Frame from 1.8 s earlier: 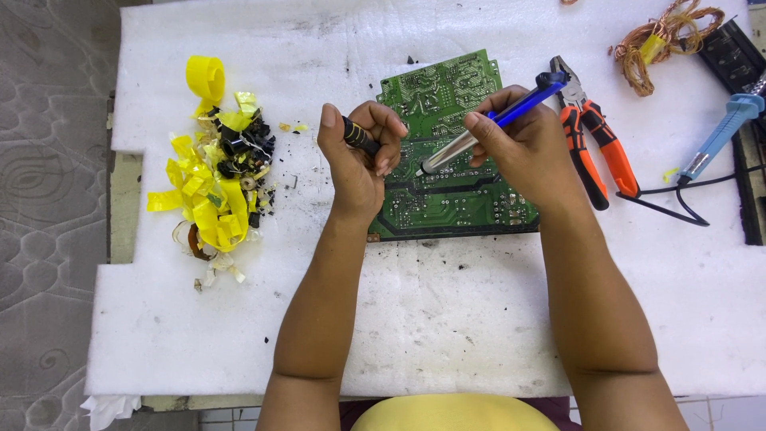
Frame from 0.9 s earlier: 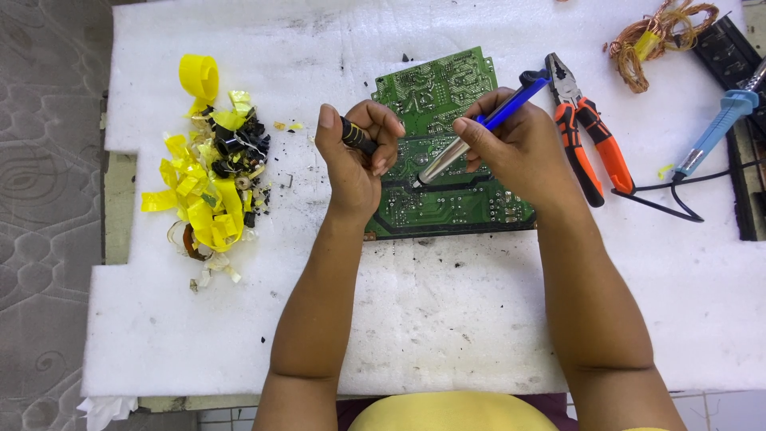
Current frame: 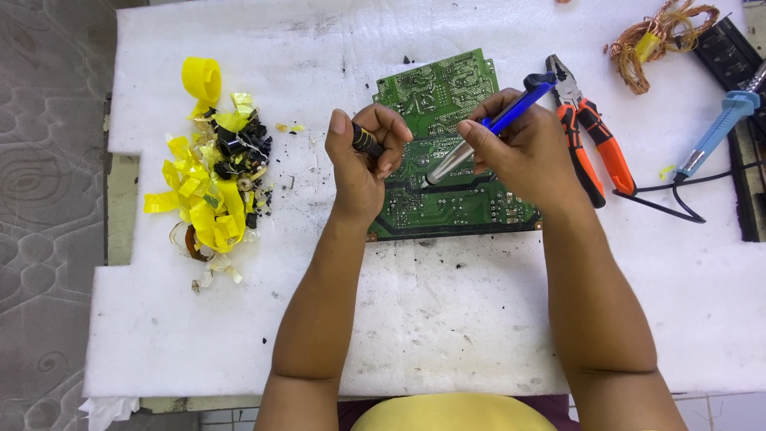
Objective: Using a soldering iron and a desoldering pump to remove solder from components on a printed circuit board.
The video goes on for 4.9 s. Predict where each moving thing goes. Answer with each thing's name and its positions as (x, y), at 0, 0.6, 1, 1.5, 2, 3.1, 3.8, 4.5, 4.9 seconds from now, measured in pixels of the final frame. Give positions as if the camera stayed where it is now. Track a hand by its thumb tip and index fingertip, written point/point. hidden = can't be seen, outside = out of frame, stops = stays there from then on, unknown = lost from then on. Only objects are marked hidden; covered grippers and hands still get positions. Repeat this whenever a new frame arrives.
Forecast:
blue and silver desoldering pump: (487, 132) (683, 86) (598, 83) (497, 112) (491, 118) (514, 123) (535, 127) (543, 103) (516, 111)
black and yellow screwdriver: (366, 141) (368, 142) (366, 142) (367, 143) (367, 143) (393, 149) (405, 156) stops
left hand: (334, 113)/(409, 134) (342, 114)/(410, 141) (340, 115)/(407, 140) (341, 116)/(409, 141) (341, 116)/(409, 140) (369, 117)/(436, 157) (383, 126)/(450, 166) stops
right hand: (461, 126)/(470, 123) (729, 39)/(712, 33) (599, 47)/(600, 54) (494, 85)/(495, 93) (482, 91)/(486, 100) (500, 99)/(504, 108) (519, 104)/(520, 110) (533, 76)/(536, 82) (502, 89)/(505, 90)

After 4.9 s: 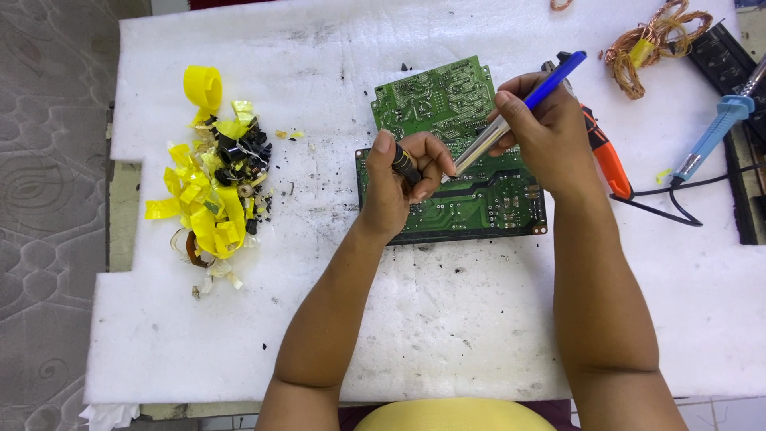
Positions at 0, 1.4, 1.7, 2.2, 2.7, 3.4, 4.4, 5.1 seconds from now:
blue and silver desoldering pump: (512, 116) (500, 120) (521, 118) (517, 124) (527, 122) (511, 129) (489, 125) (492, 118)
black and yellow screwdriver: (406, 165) (406, 164) (405, 163) (407, 164) (405, 163) (369, 150) (395, 165) (395, 163)
left hand: (384, 133)/(452, 172) (383, 134)/(451, 172) (385, 136)/(452, 173) (385, 135)/(452, 173) (385, 135)/(451, 171) (341, 125)/(411, 148) (383, 141)/(435, 162) (380, 141)/(433, 160)
right hand: (498, 95)/(501, 96) (475, 111)/(483, 91) (500, 101)/(513, 77) (495, 111)/(510, 84) (505, 109)/(520, 79) (482, 120)/(496, 94) (471, 131)/(482, 107) (484, 125)/(491, 102)

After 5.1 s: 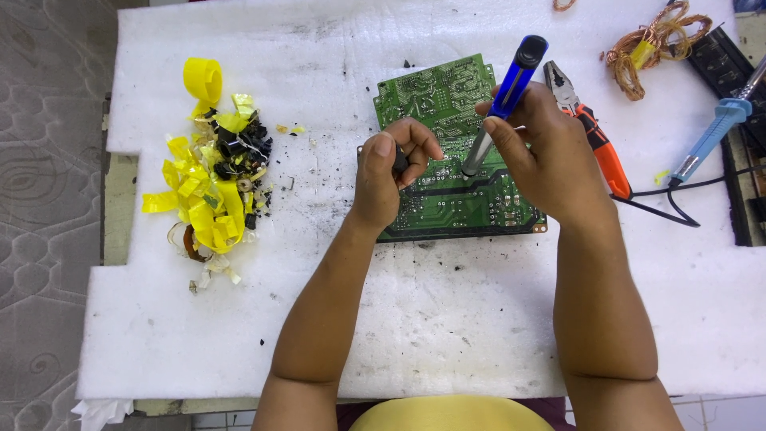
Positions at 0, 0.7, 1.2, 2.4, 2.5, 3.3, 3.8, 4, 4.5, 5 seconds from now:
blue and silver desoldering pump: (497, 116) (536, 95) (564, 92) (536, 103) (535, 103) (526, 106) (507, 102) (510, 102) (597, 88) (559, 99)
right hand: (489, 124)/(496, 100) (544, 87)/(532, 57) (548, 95)/(547, 71) (550, 78)/(522, 93) (548, 79)/(520, 94) (540, 86)/(507, 90) (496, 104)/(490, 83) (499, 100)/(494, 84) (711, 89)/(581, 90) (563, 71)/(553, 98)

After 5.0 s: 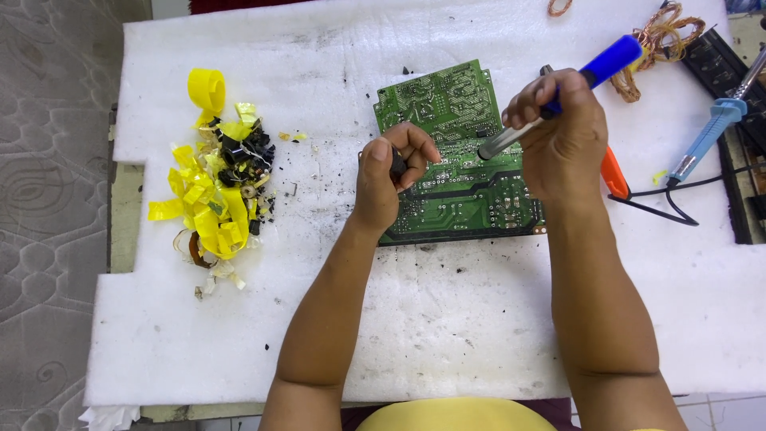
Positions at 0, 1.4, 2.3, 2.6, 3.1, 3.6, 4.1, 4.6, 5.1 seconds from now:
blue and silver desoldering pump: (554, 103) (502, 106) (561, 111) (572, 113) (541, 114) (515, 119) (504, 124) (474, 133) (476, 130)
left hand: (381, 142)/(435, 161) (375, 140)/(428, 97) (383, 142)/(444, 154) (385, 143)/(444, 154) (380, 142)/(446, 146) (374, 141)/(446, 144) (370, 143)/(444, 145) (366, 138)/(442, 141) (361, 139)/(441, 142)
right hand: (557, 75)/(548, 102) (490, 110)/(484, 87) (658, 125)/(539, 124) (642, 104)/(554, 125) (552, 97)/(526, 113) (530, 101)/(500, 116) (521, 107)/(488, 119) (456, 140)/(450, 118) (453, 136)/(457, 116)

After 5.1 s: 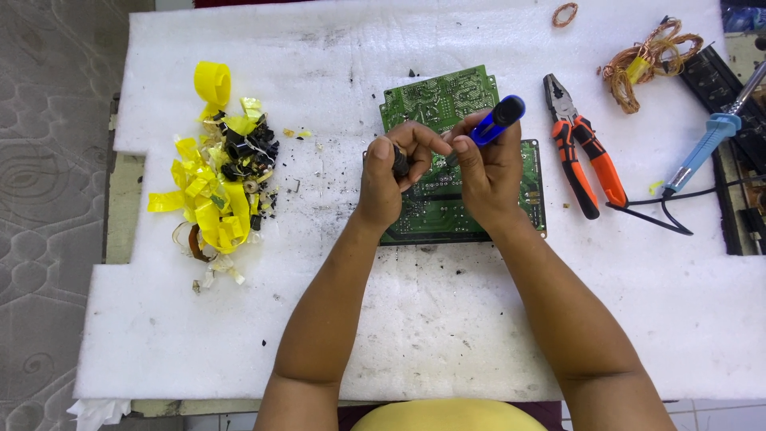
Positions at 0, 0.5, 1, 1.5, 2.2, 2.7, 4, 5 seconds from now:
blue and silver desoldering pump: (483, 133) (548, 118) (566, 127) (526, 124) (506, 130) (489, 128) (558, 130) (493, 136)
right hand: (461, 138)/(466, 119) (630, 141)/(521, 129) (591, 117)/(539, 140) (545, 113)/(510, 126) (524, 119)/(488, 132) (474, 134)/(464, 116) (591, 128)/(534, 140) (505, 128)/(476, 136)

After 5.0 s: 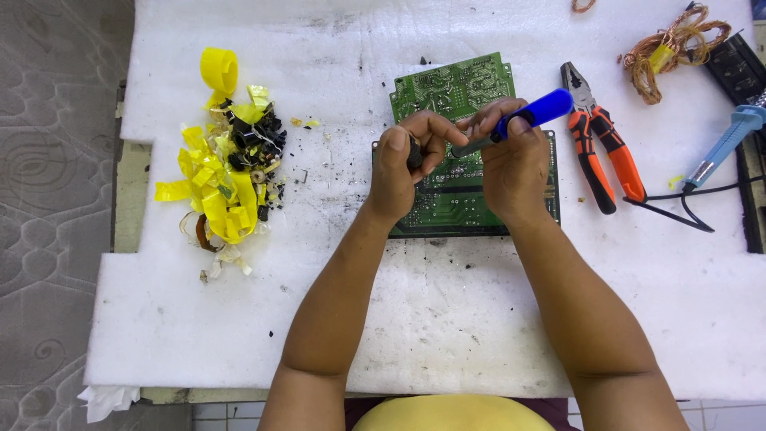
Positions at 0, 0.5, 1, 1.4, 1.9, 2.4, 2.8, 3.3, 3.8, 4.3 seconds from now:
blue and silver desoldering pump: (507, 127) (505, 118) (507, 106) (509, 104) (571, 128) (556, 109) (559, 103) (533, 107) (518, 100) (570, 82)
left hand: (389, 126)/(463, 135) (418, 124)/(472, 137) (438, 139)/(478, 156) (447, 145)/(480, 158) (419, 133)/(472, 148) (415, 136)/(468, 148) (405, 138)/(464, 150) (386, 132)/(456, 144) (389, 137)/(459, 147) (382, 136)/(455, 146)
right hand: (520, 119)/(489, 127) (491, 124)/(482, 99) (489, 118)/(484, 95) (493, 118)/(480, 105) (669, 153)/(538, 150) (561, 98)/(538, 120) (565, 92)/(540, 114) (537, 98)/(517, 113) (500, 107)/(493, 99) (565, 76)/(555, 65)

